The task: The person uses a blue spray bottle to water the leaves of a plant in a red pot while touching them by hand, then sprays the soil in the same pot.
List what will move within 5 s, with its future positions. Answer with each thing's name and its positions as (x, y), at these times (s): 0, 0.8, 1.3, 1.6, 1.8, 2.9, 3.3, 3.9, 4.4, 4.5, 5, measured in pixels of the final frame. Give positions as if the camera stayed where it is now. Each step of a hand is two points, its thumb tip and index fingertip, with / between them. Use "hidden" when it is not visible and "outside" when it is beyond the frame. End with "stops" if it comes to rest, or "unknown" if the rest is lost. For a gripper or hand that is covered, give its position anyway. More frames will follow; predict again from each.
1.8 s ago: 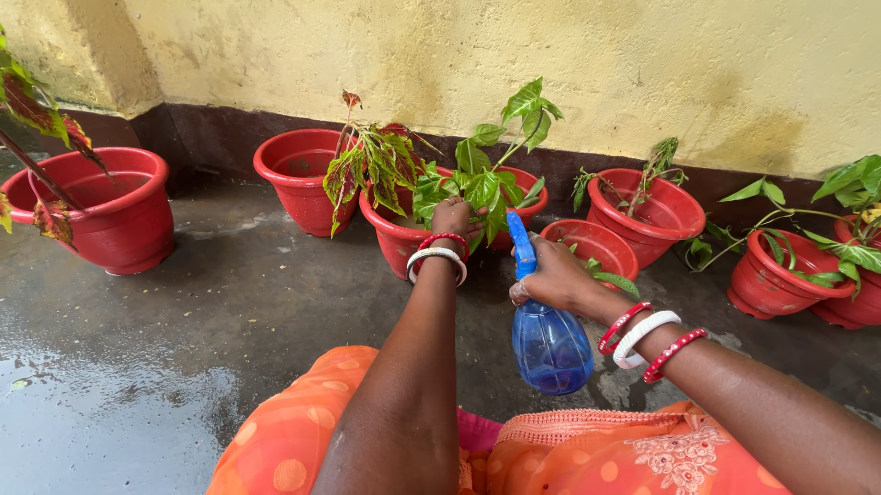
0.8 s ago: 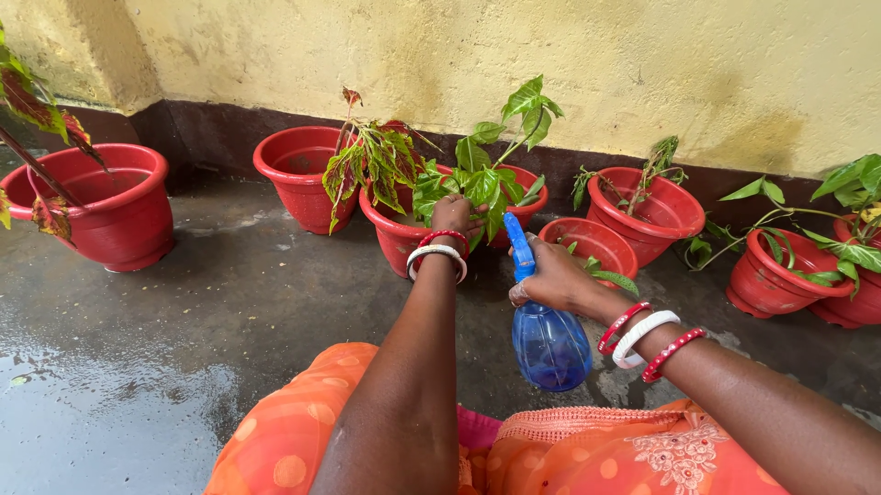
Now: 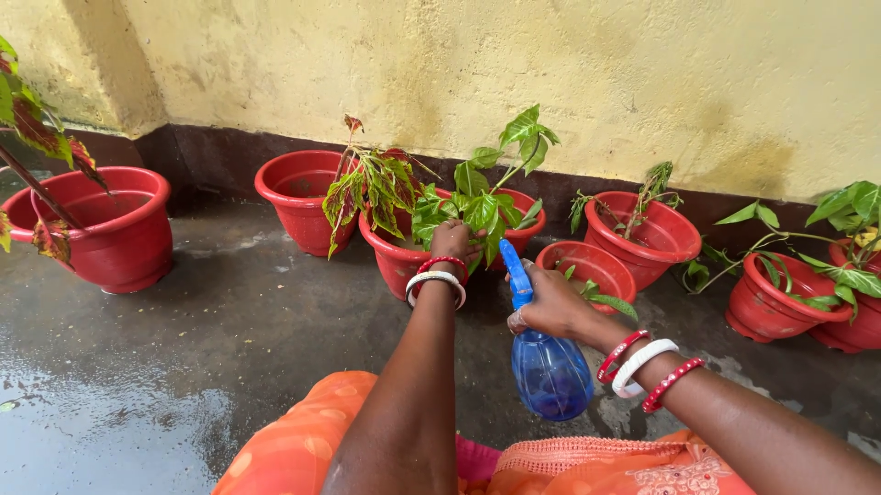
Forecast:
right hand: (514, 326)/(516, 278) (514, 329)/(515, 287) (515, 329)/(515, 286) (516, 331)/(515, 290) (517, 333)/(515, 293) (517, 333)/(514, 291) (518, 333)/(516, 291) (517, 336)/(514, 291) (518, 335)/(516, 293) stops

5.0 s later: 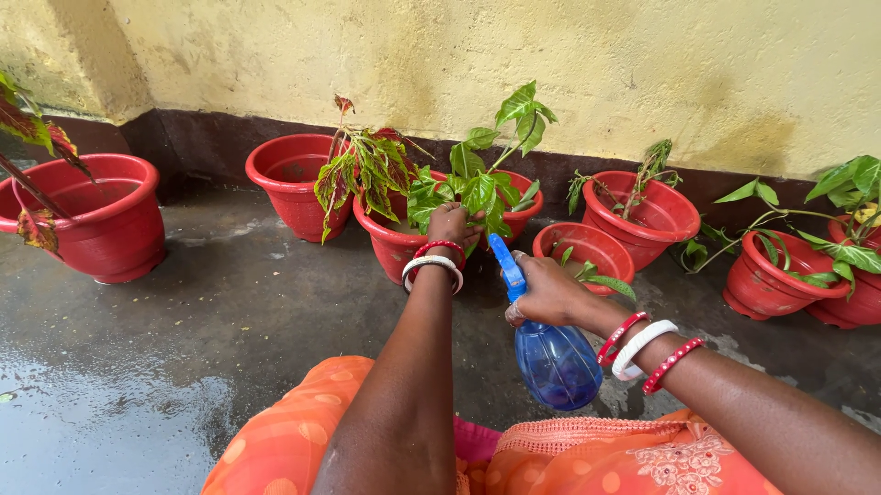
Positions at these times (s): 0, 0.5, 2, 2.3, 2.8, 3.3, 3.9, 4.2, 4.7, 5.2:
right hand: (513, 319)/(514, 281) (514, 320)/(513, 281) (516, 308)/(521, 266) (514, 308)/(517, 259) (514, 305)/(518, 256) (514, 305)/(517, 260) stops

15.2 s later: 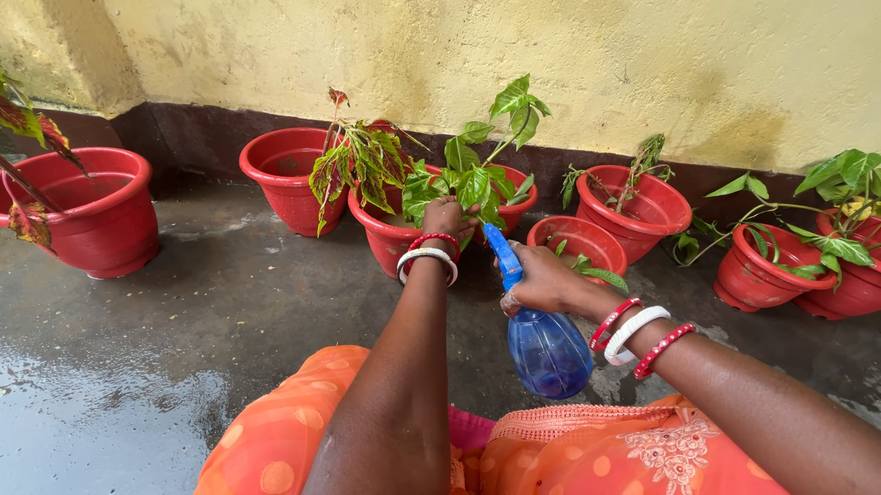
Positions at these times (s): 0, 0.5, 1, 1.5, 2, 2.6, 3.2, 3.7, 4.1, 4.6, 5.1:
blue spray bottle: (544, 336) (540, 331) (536, 327) (537, 325) (542, 332) (541, 329) (545, 331) (543, 334) (542, 321) stops
left hand: (457, 208)/(462, 197) (461, 203)/(465, 199) (461, 204)/(463, 198) (460, 204)/(459, 197) (462, 209)/(444, 198) (450, 208)/(443, 199) (446, 217)/(445, 215) (445, 229)/(428, 226) (454, 237)/(429, 230) (428, 240)/(429, 237) (441, 256)/(439, 249)

